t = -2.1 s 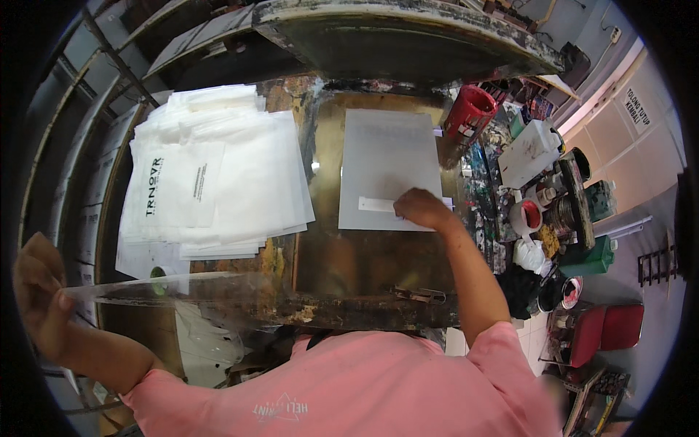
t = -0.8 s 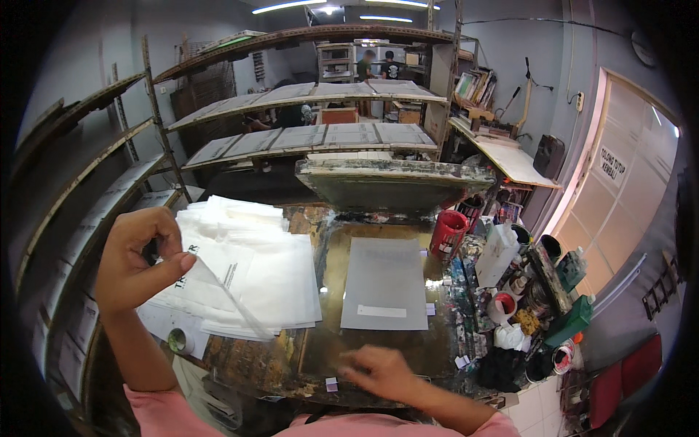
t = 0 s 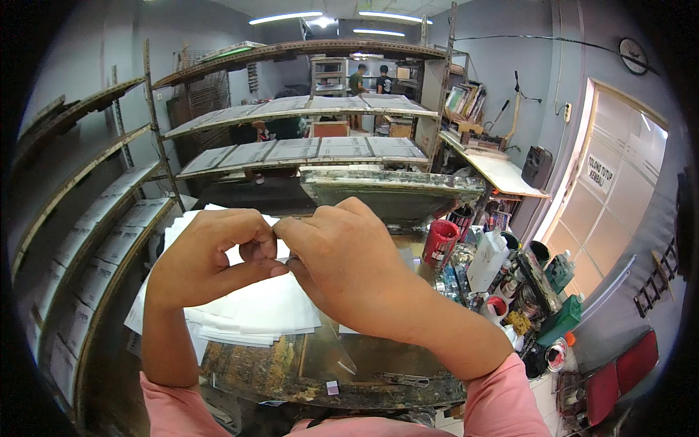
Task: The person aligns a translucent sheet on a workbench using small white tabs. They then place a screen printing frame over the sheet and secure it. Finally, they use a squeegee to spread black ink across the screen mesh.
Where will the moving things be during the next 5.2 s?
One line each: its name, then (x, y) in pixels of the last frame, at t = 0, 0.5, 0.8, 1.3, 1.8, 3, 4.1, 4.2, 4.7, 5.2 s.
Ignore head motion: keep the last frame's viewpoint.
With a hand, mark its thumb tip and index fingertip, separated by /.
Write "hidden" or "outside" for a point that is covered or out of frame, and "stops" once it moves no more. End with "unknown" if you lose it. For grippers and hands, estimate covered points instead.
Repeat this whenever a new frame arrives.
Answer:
clear adhesive tape strip: (311, 311) (306, 280) (329, 265) (416, 220) (436, 230) (418, 322) (389, 349) (388, 350) (384, 359) (383, 349)
left hand: (276, 276)/(259, 258) (262, 321)/(266, 262) (353, 353)/(349, 308) (365, 345)/(370, 341) (385, 336)/(374, 287) (342, 331)/(338, 326) (322, 340)/(320, 340) (321, 340)/(320, 340) (319, 346)/(315, 348) (319, 337)/(313, 341)
right hand: (302, 257)/(296, 252) (322, 213)/(317, 200) (350, 192)/(354, 175) (452, 174)/(456, 161) (476, 196)/(477, 186) (497, 305)/(501, 302) (461, 345)/(462, 351) (461, 347)/(462, 353) (459, 358)/(460, 360) (454, 346)/(456, 352)

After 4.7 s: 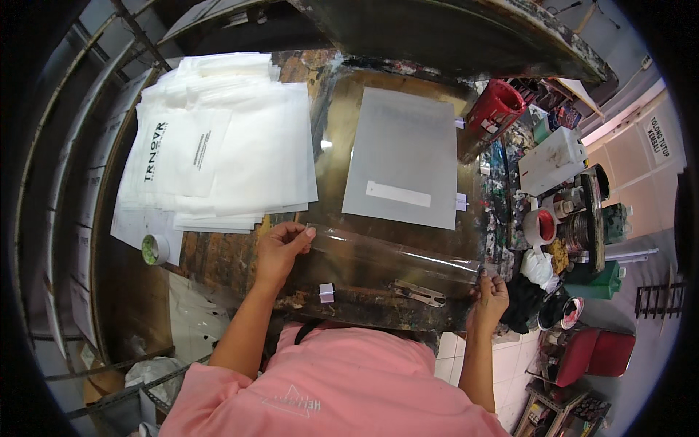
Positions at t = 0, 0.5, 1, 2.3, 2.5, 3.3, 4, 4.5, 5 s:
clear adhesive tape strip: (395, 256) (396, 240) (396, 235) stops
left hand: (312, 231)/(307, 233) (313, 217)/(306, 221) (314, 216)/(307, 219) (315, 214)/(308, 217) (315, 214)/(308, 218) (317, 215)/(302, 204) (303, 224)/(296, 200) (373, 251)/(377, 220) (356, 238)/(335, 203)
right hand: (485, 272)/(484, 273) (482, 253)/(482, 261) (477, 242)/(480, 248) (474, 241)/(478, 247) (473, 241)/(477, 247) (476, 241)/(497, 234) (486, 245)/(500, 234) (374, 254)/(393, 218) (432, 251)/(461, 229)

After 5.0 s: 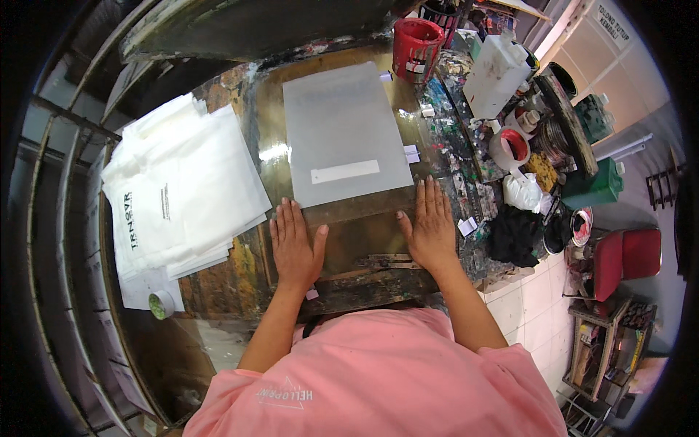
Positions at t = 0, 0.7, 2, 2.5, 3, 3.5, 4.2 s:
left hand: (322, 228)/(292, 203) (322, 229)/(292, 203) (310, 242)/(282, 212) unknown

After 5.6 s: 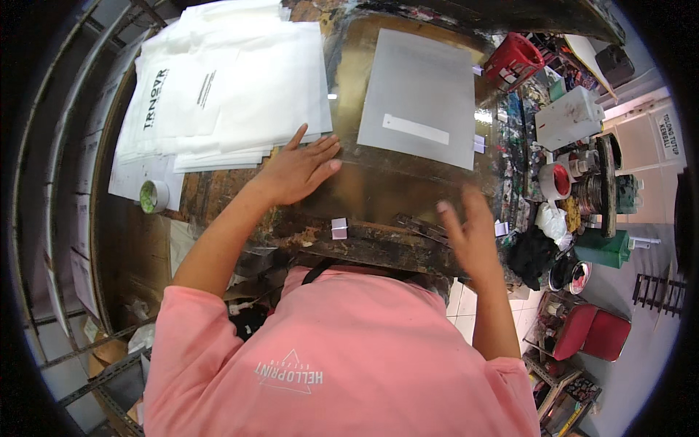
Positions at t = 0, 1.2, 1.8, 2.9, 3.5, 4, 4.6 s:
small white folded tab: (340, 228) (436, 180) (428, 169) (425, 168) (426, 163) stops
left hand: (334, 169)/(336, 144) (401, 198)/(408, 167) (395, 205)/(405, 172) (399, 211)/(406, 173) (404, 215)/(405, 185) (408, 216)/(413, 176) (412, 210)/(416, 162)
right hand: (440, 206)/(451, 182) (437, 190)/(441, 196) (426, 180)/(432, 190) (423, 181)/(430, 191) (422, 182)/(428, 189) (419, 203)/(425, 173) (415, 195)/(426, 167)

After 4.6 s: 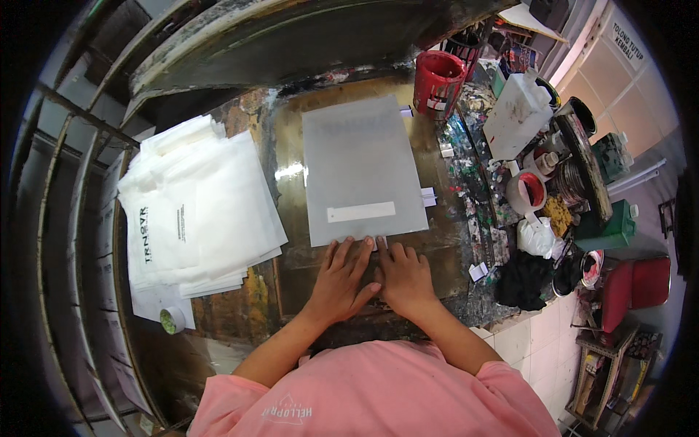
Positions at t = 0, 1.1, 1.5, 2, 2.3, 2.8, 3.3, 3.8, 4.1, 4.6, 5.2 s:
left hand: (379, 289)/(369, 243) (383, 297)/(369, 244) (385, 301)/(372, 249) (381, 298)/(375, 251) (382, 295)/(375, 248) (383, 297)/(377, 254) (386, 304)/(380, 259) (387, 290)/(384, 251) (343, 182)/(339, 158) (362, 116)/(359, 105) (365, 117)/(359, 106)
right hand: (381, 271)/(383, 241) (383, 265)/(388, 236) (387, 280)/(390, 257) (381, 278)/(383, 249) (376, 273)/(383, 250) (367, 163)/(383, 132) (354, 120)/(380, 99) (362, 119)/(383, 98) (360, 117)/(384, 100) (364, 121)/(378, 103) (360, 123)/(369, 103)

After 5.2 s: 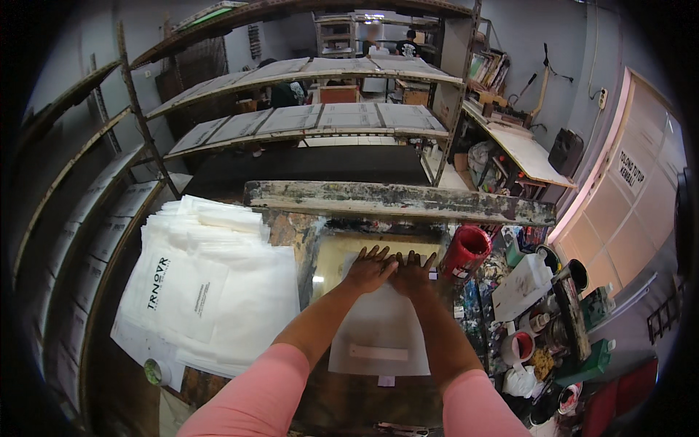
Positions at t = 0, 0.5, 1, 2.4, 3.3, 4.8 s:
blank translucent plastic sheet: (253, 305) (253, 305) (253, 305) (326, 313) (387, 315) (384, 320)
left hand: (394, 268)/(389, 254) (360, 267)/(347, 243) (355, 332)/(345, 298) (380, 369)/(366, 333) (398, 403)/(393, 356) (398, 398)/(390, 358)
right hand: (386, 271)/(398, 253) (378, 269)/(398, 254) (396, 266)/(403, 247) outside/(368, 419) (398, 434)/(399, 416) outside/(406, 426)

